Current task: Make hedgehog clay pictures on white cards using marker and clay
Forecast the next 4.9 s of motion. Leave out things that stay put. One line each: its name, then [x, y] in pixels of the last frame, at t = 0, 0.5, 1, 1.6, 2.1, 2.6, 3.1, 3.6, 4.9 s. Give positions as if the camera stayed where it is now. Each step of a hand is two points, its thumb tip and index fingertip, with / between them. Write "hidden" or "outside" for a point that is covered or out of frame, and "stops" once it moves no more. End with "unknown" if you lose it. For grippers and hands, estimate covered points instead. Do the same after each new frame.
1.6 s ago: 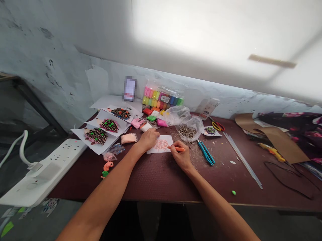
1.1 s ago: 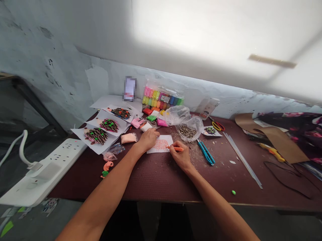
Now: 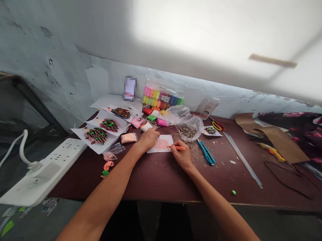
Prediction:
left hand: [155, 136]/[159, 137] [154, 135]/[158, 135] [153, 136]/[157, 136] [154, 136]/[157, 136] [153, 136]/[157, 136] [153, 136]/[156, 136] [153, 136]/[156, 136] [150, 136]/[152, 137] [146, 136]/[149, 137]
right hand: [173, 146]/[174, 150] [177, 143]/[176, 146] [176, 144]/[176, 149] [175, 144]/[175, 149] [175, 144]/[176, 149] [176, 144]/[176, 148] [176, 142]/[174, 141] [173, 144]/[175, 138] [178, 144]/[176, 146]

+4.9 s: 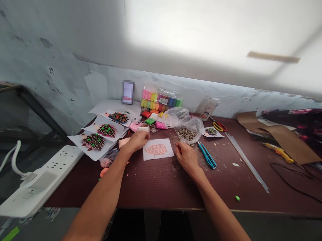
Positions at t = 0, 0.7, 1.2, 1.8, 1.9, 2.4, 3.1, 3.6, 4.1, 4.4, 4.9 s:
white clay packet: [143, 129] [143, 129] [145, 131] [154, 131] [157, 133] [156, 133] [157, 134] [157, 134] [156, 136] [157, 136] [142, 126]
left hand: [144, 139]/[148, 140] [146, 138]/[150, 138] [139, 129]/[144, 125] [151, 135]/[155, 126] [155, 137]/[158, 128] [156, 134]/[157, 129] [155, 134]/[157, 131] [158, 137]/[161, 131] [157, 138]/[161, 134] [159, 138]/[161, 129] [142, 128]/[145, 121]
right hand: [177, 147]/[176, 149] [170, 148]/[169, 152] [168, 145]/[166, 147] [162, 133]/[160, 136] [163, 133]/[162, 140] [164, 133]/[164, 140] [163, 137]/[161, 141] [162, 136]/[163, 142] [162, 135]/[162, 140] [163, 136]/[164, 141] [163, 137]/[161, 140]

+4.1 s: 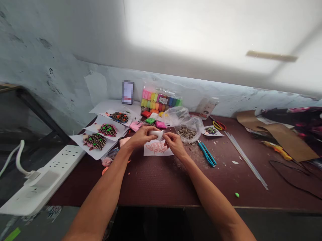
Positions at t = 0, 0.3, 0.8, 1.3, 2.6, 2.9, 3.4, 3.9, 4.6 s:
white clay packet: [157, 135] [158, 135] [142, 125] [145, 129] hidden hidden hidden hidden hidden
peach clay packet: [124, 142] [124, 142] [124, 142] [124, 142] [148, 131] [153, 135] stops
left hand: [157, 137]/[161, 133] [160, 137]/[161, 129] [143, 128]/[145, 120] [142, 129]/[145, 125] [153, 127]/[152, 126] [157, 130]/[155, 131] [157, 130]/[157, 130] stops
right hand: [163, 134]/[162, 139] [164, 135]/[165, 140] [164, 136]/[162, 139] [163, 136]/[161, 139] [150, 134]/[150, 136] [159, 133]/[158, 137] [159, 133]/[160, 139] [160, 135]/[158, 138] [160, 136]/[160, 139]

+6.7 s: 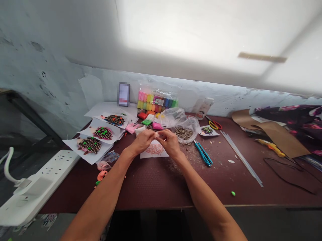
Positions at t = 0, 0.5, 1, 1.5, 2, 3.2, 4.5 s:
peach clay packet: [153, 135] [153, 135] [151, 138] [151, 137] [140, 129] [128, 136] [128, 136]
left hand: [156, 135]/[154, 140] [158, 134]/[158, 136] [157, 137]/[156, 142] [158, 136]/[155, 137] [148, 126]/[145, 127] [157, 134]/[156, 133] [158, 135]/[158, 136]
right hand: [156, 137]/[156, 134] [157, 136]/[156, 135] [156, 138]/[154, 138] [156, 138]/[155, 140] [161, 131]/[161, 131] [152, 137]/[154, 132] [154, 134]/[157, 138]

